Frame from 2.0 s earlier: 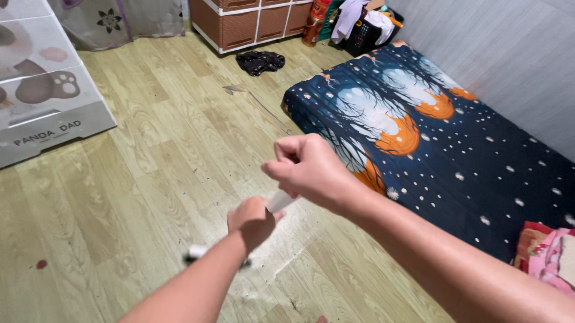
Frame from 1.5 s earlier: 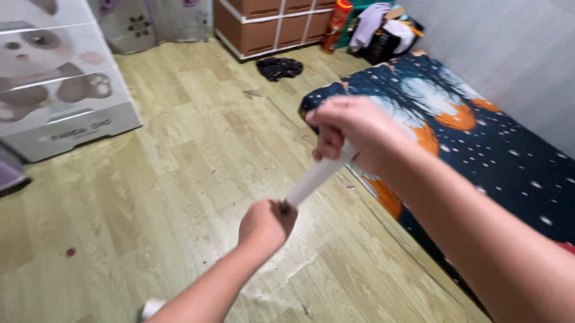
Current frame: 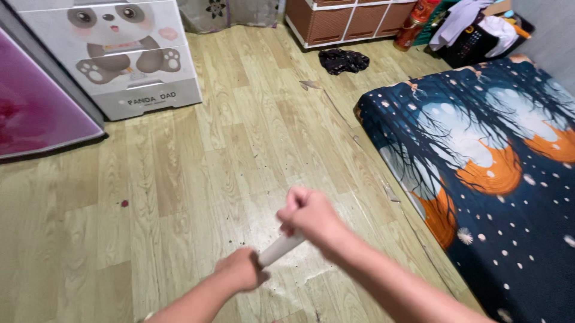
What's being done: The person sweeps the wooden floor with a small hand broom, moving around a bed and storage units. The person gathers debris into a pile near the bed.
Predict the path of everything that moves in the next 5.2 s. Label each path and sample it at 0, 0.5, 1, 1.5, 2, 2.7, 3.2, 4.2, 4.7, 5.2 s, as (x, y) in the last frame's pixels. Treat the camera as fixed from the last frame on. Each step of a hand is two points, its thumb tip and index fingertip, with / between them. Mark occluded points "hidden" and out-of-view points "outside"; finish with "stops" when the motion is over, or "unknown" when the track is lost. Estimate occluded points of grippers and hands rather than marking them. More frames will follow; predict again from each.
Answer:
white broom with black bristles: (265, 258) (225, 176) (111, 243) (130, 181) (40, 232) (209, 176) (142, 219) (12, 172) outside outside
left hand: (269, 277)/(257, 269) (282, 172)/(282, 174) (129, 264)/(125, 258) (168, 199)/(168, 195) (154, 210)/(152, 213) (230, 189)/(227, 190) (162, 232)/(164, 233) (124, 157)/(132, 165) (47, 251)/(45, 246) (71, 145)/(85, 148)
right hand: (279, 216)/(294, 217) (283, 124)/(298, 131) (121, 182)/(128, 189) (103, 139)/(106, 148) (117, 115)/(123, 123) (202, 139)/(215, 141) (147, 161)/(156, 164) (55, 46)/(63, 60) outside outside

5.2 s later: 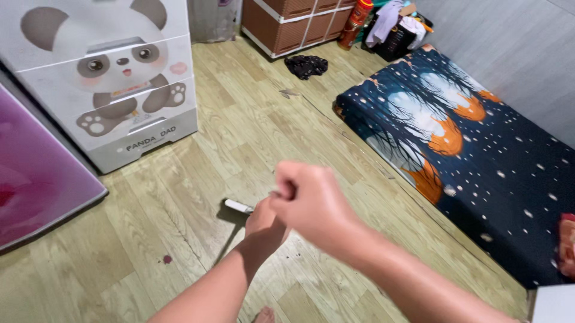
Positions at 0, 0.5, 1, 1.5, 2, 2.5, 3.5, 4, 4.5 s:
white broom with black bristles: (246, 210) (206, 258) (242, 139) (108, 175) (131, 161) (115, 92) (199, 46) (213, 74) (186, 46)
left hand: (299, 204)/(293, 204) (206, 273)/(200, 275) (289, 128)/(285, 135) (173, 172)/(174, 174) (147, 185)/(145, 187) (185, 96)/(186, 103) (214, 60)/(215, 68) (220, 99)/(215, 106) (232, 59)/(231, 70)
right hand: (280, 189)/(297, 190) (217, 212)/(231, 204) (284, 81)/(301, 75) (187, 108)/(200, 101) (130, 128)/(133, 122) (127, 52)/(132, 44) (190, 15)/(207, 15) (212, 20)/(227, 19) (216, 30)/(230, 23)

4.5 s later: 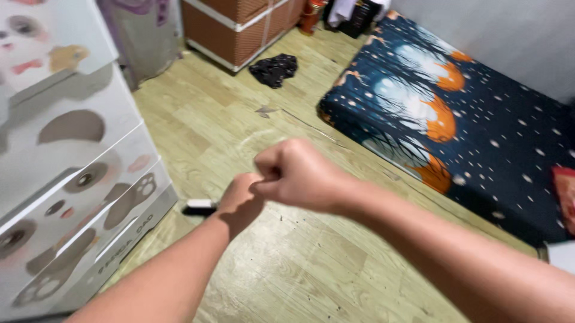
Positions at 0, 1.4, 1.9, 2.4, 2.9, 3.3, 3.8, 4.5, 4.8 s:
white broom with black bristles: (208, 207) (290, 274) (276, 294) (272, 244) outside (376, 285) outside (412, 226) (390, 203)
left hand: (270, 181)/(268, 192) (302, 288)/(297, 291) outside (290, 289)/(293, 289) outside outside/(397, 322) outside (424, 266)/(421, 268) (399, 242)/(394, 244)
right hand: (262, 187)/(290, 179) (304, 211)/(309, 244) (250, 272)/(261, 310) (321, 289)/(316, 322) outside outside outside (512, 240)/(524, 266) (480, 232)/(486, 249)

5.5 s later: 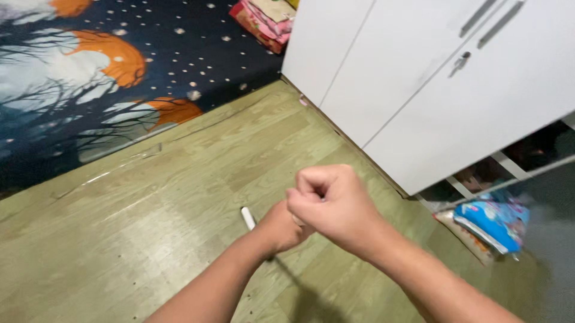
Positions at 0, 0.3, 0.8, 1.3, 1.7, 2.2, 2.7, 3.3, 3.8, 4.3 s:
white broom with black bristles: (251, 222) (158, 274) (316, 158) (264, 164) (180, 186) (280, 126) (233, 153) (230, 135) (240, 136) (104, 190)
left hand: (313, 223)/(311, 220) (234, 255)/(231, 253) (325, 177)/(321, 177) (276, 180)/(277, 179) (196, 204)/(198, 202) (294, 154)/(284, 154) (254, 175)/(251, 174) (248, 158)/(240, 160) (261, 155)/(260, 150) (176, 187)/(179, 188)
right hand: (294, 195)/(324, 207) (224, 208)/(248, 216) (326, 103)/(352, 117) (257, 122)/(282, 132) (166, 145)/(191, 152) (278, 55)/(298, 71) (219, 114)/(241, 122) (226, 79)/(248, 90) (226, 105)/(244, 110) (167, 136)/(183, 140)

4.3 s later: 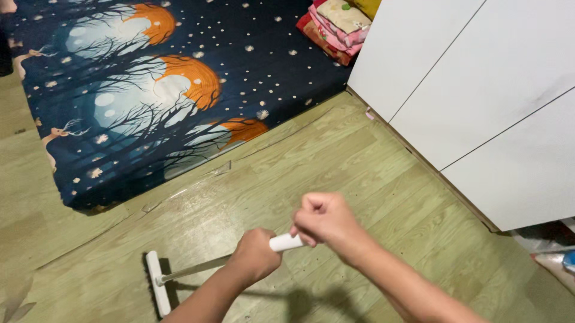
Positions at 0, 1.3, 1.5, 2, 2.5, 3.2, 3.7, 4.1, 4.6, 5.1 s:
white broom with black bristles: (220, 262) (280, 170) (372, 117) (292, 167) (243, 169) (118, 186) (2, 177) (27, 193) outside outside
left hand: (276, 250)/(278, 248) (321, 168)/(320, 168) (369, 136)/(368, 136) (328, 165)/(330, 164) (295, 155)/(292, 157) (186, 173)/(192, 173) (96, 140)/(104, 143) (109, 163)/(116, 169) (66, 101)/(74, 108) (61, 132)/(69, 127)
right hand: (295, 215)/(316, 225) (342, 113)/(363, 116) (376, 78)/(403, 84) (335, 118)/(358, 120) (297, 94)/(321, 101) (143, 126)/(169, 122) (7, 92)/(42, 89) (39, 131)/(68, 124) outside/(14, 51) outside/(5, 71)

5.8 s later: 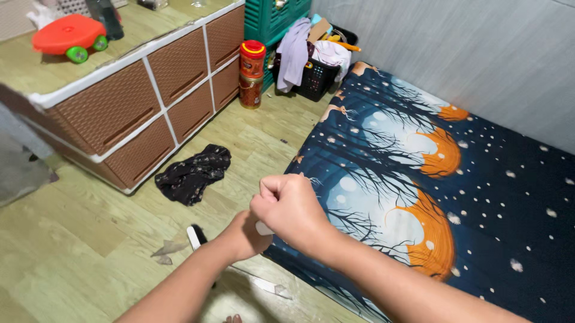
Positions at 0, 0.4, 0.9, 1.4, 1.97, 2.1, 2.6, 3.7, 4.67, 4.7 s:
white broom with black bristles: (203, 246) (227, 159) (160, 192) (246, 119) (296, 48) (331, 49) (311, 46) (300, 42) (249, 40) (249, 44)
left hand: (270, 229)/(278, 223) (297, 167)/(304, 161) (227, 198)/(229, 198) (299, 127)/(305, 128) (328, 72)/(333, 54) (324, 62)/(329, 44) (284, 41)/(289, 37) (281, 52)/(285, 46) (281, 72)/(276, 74) (282, 75)/(277, 79)
right hand: (263, 197)/(282, 207) (271, 127)/(280, 136) (206, 147)/(230, 154) (307, 109)/(311, 109) (353, 60)/(344, 55) (357, 55)/(346, 51) (331, 53)/(335, 58) (318, 52)/(319, 53) (275, 26)/(274, 28) (276, 27)/(276, 30)

